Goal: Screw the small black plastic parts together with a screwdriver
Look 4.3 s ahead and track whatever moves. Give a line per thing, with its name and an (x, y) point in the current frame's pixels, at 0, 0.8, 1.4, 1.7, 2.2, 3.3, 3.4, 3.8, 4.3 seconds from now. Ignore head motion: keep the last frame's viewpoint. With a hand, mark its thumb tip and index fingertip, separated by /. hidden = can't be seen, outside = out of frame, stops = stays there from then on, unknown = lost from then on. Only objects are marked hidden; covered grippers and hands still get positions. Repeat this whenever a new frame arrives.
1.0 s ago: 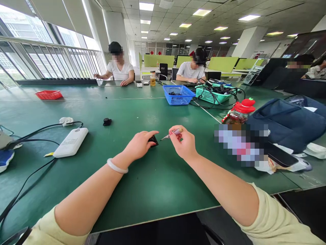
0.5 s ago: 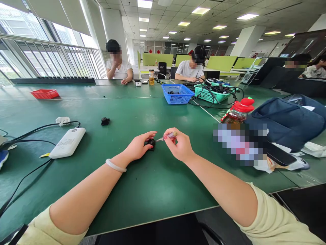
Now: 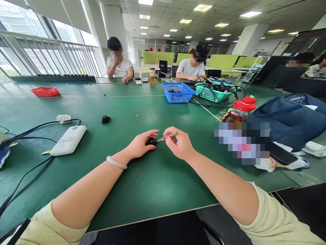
small silver screwdriver: (167, 137) (164, 144) (158, 156) (169, 139) (165, 148) (170, 145) (169, 147) (168, 139) (171, 136)
right hand: (166, 138)/(165, 138) (162, 145)/(159, 146) (152, 160)/(156, 160) (165, 137)/(167, 146) (157, 149)/(162, 154) (163, 140)/(170, 152) (161, 145)/(169, 154) (162, 136)/(167, 139) (168, 130)/(174, 134)

